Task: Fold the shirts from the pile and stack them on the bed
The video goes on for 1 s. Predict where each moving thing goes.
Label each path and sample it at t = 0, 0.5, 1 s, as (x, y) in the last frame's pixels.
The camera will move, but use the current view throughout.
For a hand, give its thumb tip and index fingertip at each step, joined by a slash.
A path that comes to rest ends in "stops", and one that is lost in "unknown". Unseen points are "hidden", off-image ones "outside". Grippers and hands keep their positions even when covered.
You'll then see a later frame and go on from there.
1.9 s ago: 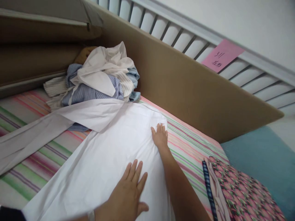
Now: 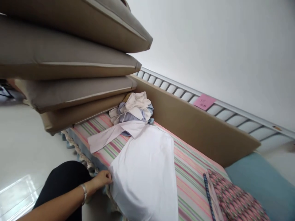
white collared shirt: (145, 167) (142, 158) (143, 158)

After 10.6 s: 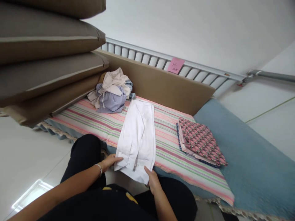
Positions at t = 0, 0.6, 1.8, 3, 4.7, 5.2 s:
white collared shirt: (137, 138) (138, 143) (136, 141) (137, 144) (130, 157) (133, 152)
left hand: (123, 158)/(124, 158) (125, 159)/(124, 163) (117, 171)/(113, 167) (122, 165)/(123, 165) (107, 178)/(113, 180) (111, 165)/(108, 174)
right hand: (144, 166)/(143, 165) (151, 166)/(147, 162) (147, 171)/(147, 171) (147, 171)/(146, 172) unknown

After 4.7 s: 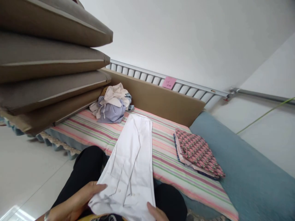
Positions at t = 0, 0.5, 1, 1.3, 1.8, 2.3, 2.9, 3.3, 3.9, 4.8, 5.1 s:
white collared shirt: (130, 166) (132, 161) (137, 140) (136, 140) (135, 142) (137, 142) (136, 141) (136, 143) (139, 139) stops
left hand: (107, 186)/(112, 190) (110, 174)/(108, 184) (127, 134)/(129, 133) (123, 128)/(123, 130) (126, 131)/(124, 133) (128, 129)/(125, 131) (128, 128)/(125, 129) (126, 130)/(124, 131) (139, 141)/(137, 140) (139, 141)/(136, 141) (135, 140)/(135, 141)

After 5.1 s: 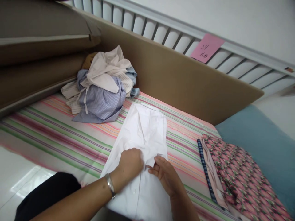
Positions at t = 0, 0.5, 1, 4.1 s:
white collared shirt: (142, 157) (142, 159) (141, 162) outside
left hand: (138, 158)/(138, 159) (138, 148)/(141, 148) (140, 145)/(140, 146) outside
right hand: (154, 156)/(155, 162) (155, 155)/(154, 159) (154, 152)/(150, 150) outside

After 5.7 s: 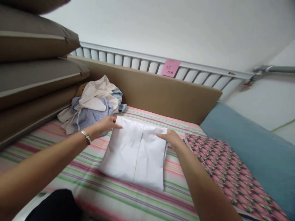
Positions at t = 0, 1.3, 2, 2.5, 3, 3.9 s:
white collared shirt: (137, 152) (134, 170) (132, 171) (138, 171) (130, 170) (132, 170)
left hand: (122, 127)/(120, 126) (110, 160)/(105, 163) (109, 159)/(108, 155) (123, 169)/(120, 155) (96, 171)/(100, 163) (108, 170)/(106, 172)
right hand: (156, 134)/(156, 132) (160, 171)/(159, 173) (159, 171)/(157, 176) (156, 150)/(155, 153) (145, 173)/(146, 162) (166, 211)/(156, 204)

